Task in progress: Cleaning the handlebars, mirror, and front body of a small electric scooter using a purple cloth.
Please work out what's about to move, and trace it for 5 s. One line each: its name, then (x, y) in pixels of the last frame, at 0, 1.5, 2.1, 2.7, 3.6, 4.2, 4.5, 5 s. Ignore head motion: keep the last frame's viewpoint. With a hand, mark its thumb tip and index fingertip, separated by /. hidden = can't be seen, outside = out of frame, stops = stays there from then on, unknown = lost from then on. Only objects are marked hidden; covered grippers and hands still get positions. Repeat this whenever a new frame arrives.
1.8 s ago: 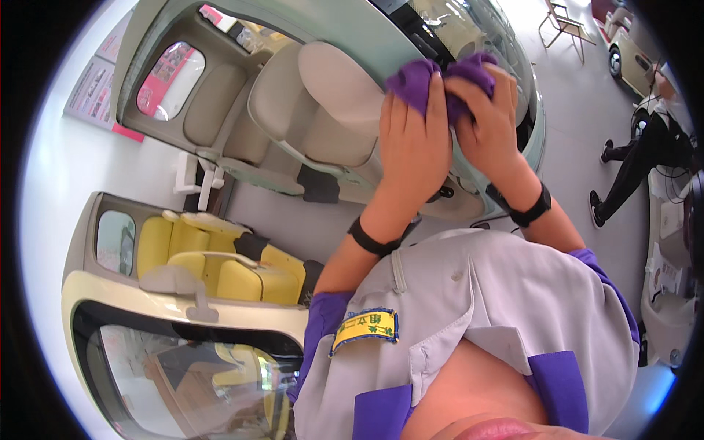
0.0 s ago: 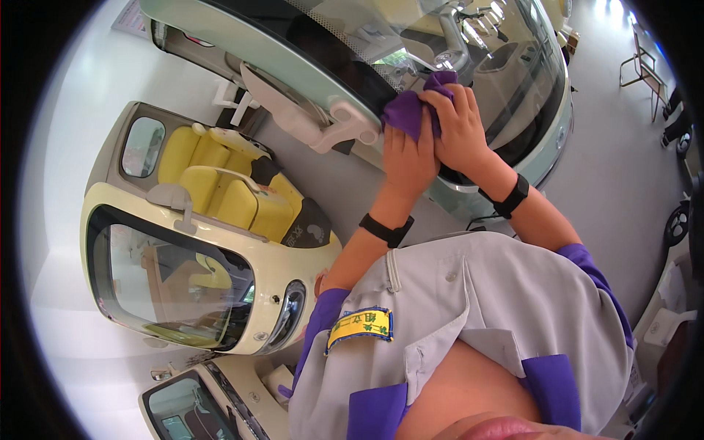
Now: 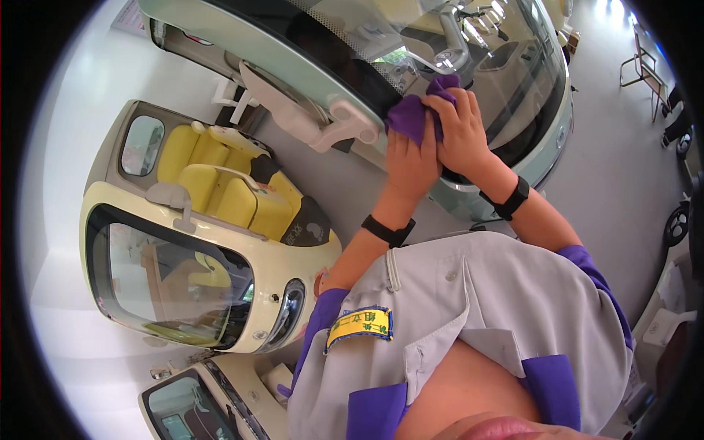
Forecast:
purple cloth: (422, 110) (417, 108) (397, 60) outside outside (239, 5) outside (308, 45)
left hand: (438, 135)/(426, 109) (438, 134)/(420, 101) (410, 81)/(394, 43) (284, 12)/outside unknown
right hand: (432, 115)/(425, 95) (438, 124)/(428, 105) (428, 84)/(417, 53) (312, 17)/outside outside (277, 11)/outside outside (339, 51)/(314, 24)

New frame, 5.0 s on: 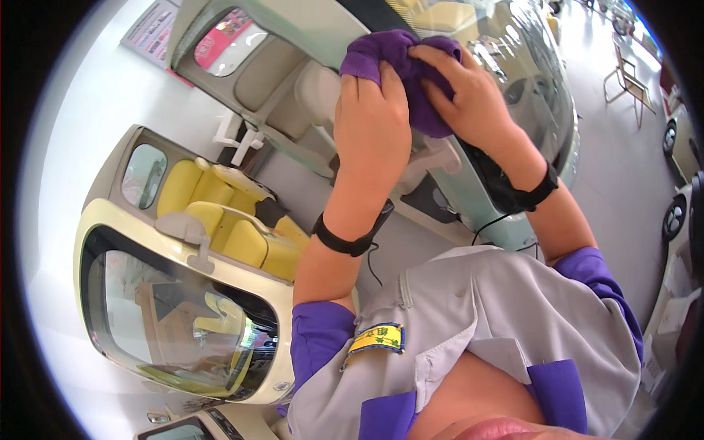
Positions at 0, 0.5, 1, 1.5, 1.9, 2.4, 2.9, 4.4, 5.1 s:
purple cloth: (405, 68) (420, 73) (390, 55) (412, 94) (419, 87) (444, 98) (463, 110) (470, 212) (469, 172)
left hand: (392, 89)/(386, 59) (414, 88)/(410, 60) (395, 78)/(381, 45) (409, 92)/(408, 75) (411, 94)/(411, 74) (440, 107)/(437, 81) (463, 131)/(462, 109) (472, 220)/(464, 208) (470, 196)/(466, 180)
right hand: (431, 80)/(414, 48) (440, 98)/(430, 62) (403, 81)/(397, 49) (425, 114)/(424, 83) (433, 105)/(428, 77) (448, 115)/(455, 91) (467, 134)/(468, 107) (477, 219)/(469, 214) (475, 186)/(477, 163)

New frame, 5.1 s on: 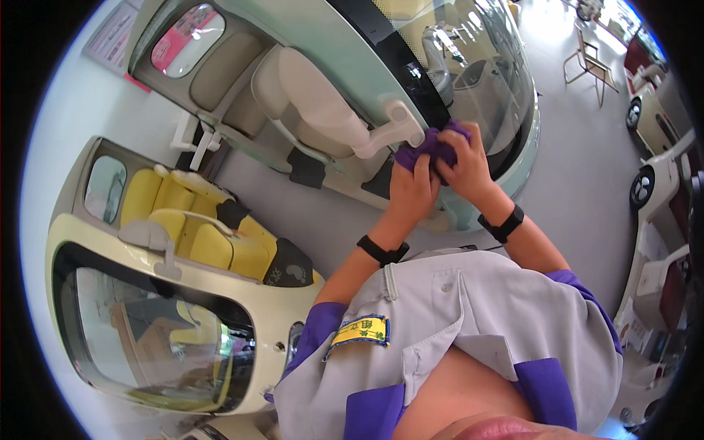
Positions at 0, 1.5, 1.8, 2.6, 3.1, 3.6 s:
purple cloth: (431, 146) (309, 111) (323, 126) (295, 21) outside outside
left hand: (434, 171)/(429, 154) (327, 136)/(303, 112) (338, 145)/(320, 115) (313, 40)/(283, 0) (305, 4)/outside outside
right hand: (439, 161)/(439, 137) (339, 130)/(320, 102) (343, 145)/(325, 123) (345, 29)/(308, 3) outside outside

